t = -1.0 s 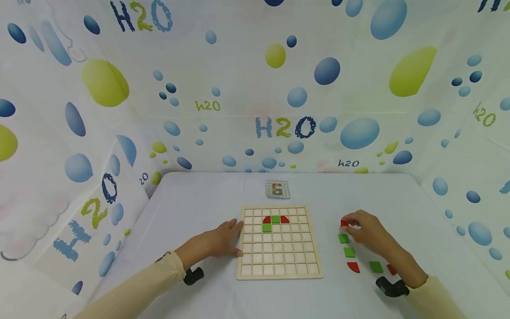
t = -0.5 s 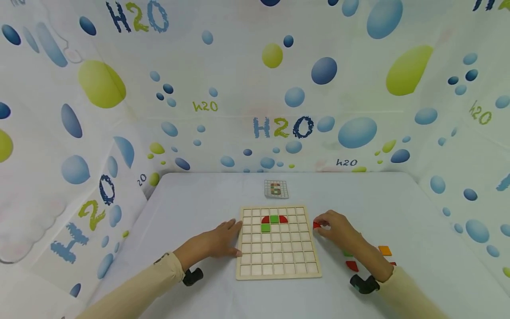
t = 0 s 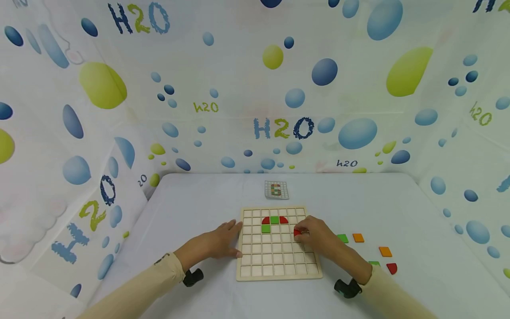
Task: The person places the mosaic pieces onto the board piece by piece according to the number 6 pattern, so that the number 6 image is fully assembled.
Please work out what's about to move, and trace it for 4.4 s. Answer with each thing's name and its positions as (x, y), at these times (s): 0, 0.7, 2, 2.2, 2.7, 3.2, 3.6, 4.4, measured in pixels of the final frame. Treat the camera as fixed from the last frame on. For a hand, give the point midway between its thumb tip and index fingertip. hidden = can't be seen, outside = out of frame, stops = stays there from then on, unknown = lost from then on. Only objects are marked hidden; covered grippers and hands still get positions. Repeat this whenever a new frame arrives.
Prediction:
red quarter-circle mosaic tile: (297, 233) (288, 236) stops
right hand: (288, 235) (280, 238) (275, 238) (280, 233) (310, 221) (343, 222) (355, 230) (351, 239)

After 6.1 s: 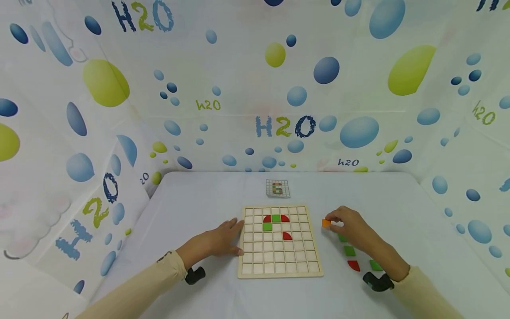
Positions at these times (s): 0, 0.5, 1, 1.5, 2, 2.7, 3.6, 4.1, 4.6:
orange square mosaic tile: (326, 223) (307, 227) (294, 230) (284, 234) (280, 235) stops
right hand: (320, 225) (301, 228) (286, 232) (276, 235) (273, 238) (271, 239) (277, 234) (299, 227) (327, 223)

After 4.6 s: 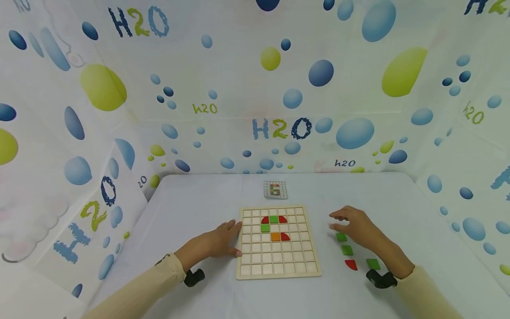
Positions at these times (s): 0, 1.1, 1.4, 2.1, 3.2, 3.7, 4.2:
green square mosaic tile: (341, 237) (341, 237) (341, 237) (340, 235) (299, 224) (280, 232) (271, 235)
right hand: (323, 223) (335, 236) (335, 238) (334, 237) (294, 225) (274, 233) (264, 237)

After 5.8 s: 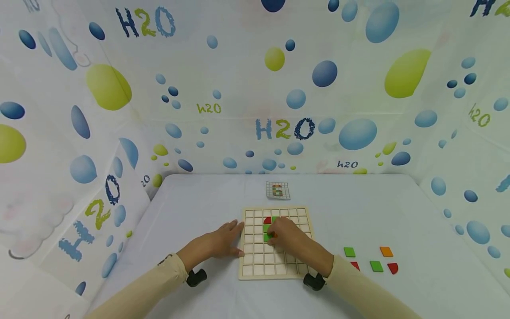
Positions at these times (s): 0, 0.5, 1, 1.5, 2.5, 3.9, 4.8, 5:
orange square mosaic tile: (386, 252) (386, 252) (386, 252) (386, 252) (386, 252) (387, 251) (361, 238) (349, 236)
right hand: (261, 242) (262, 242) (282, 227) (324, 216) (374, 240) (379, 252) (354, 241) (342, 238)

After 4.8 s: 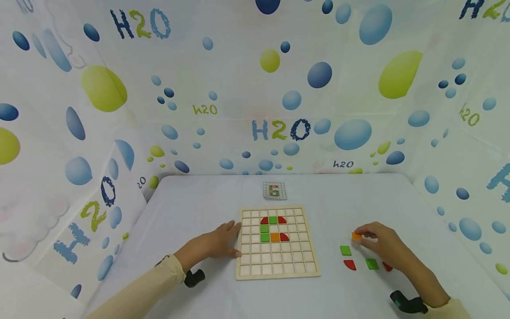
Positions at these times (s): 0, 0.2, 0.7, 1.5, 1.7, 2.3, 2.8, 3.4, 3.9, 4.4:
orange square mosaic tile: (356, 237) (345, 235) (320, 235) (293, 245) (290, 246) (286, 246) stops
right hand: (350, 239) (338, 237) (313, 237) (284, 246) (281, 248) (278, 248) (276, 248) (277, 248) (299, 239) (343, 235)

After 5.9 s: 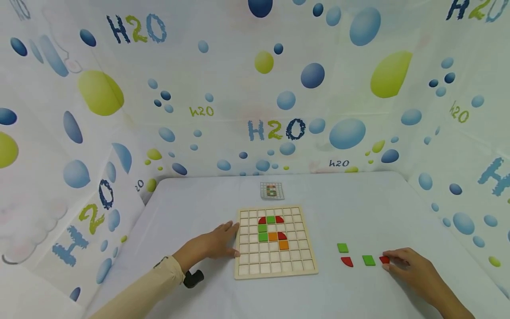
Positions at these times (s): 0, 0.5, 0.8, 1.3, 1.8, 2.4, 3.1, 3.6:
red quarter-circle mosaic tile: (385, 260) (384, 259) (384, 259) (381, 255) (353, 243) (316, 243) (289, 252) (286, 253)
right hand: (377, 260) (376, 260) (375, 259) (374, 256) (345, 246) (309, 245) (281, 256) (276, 257)

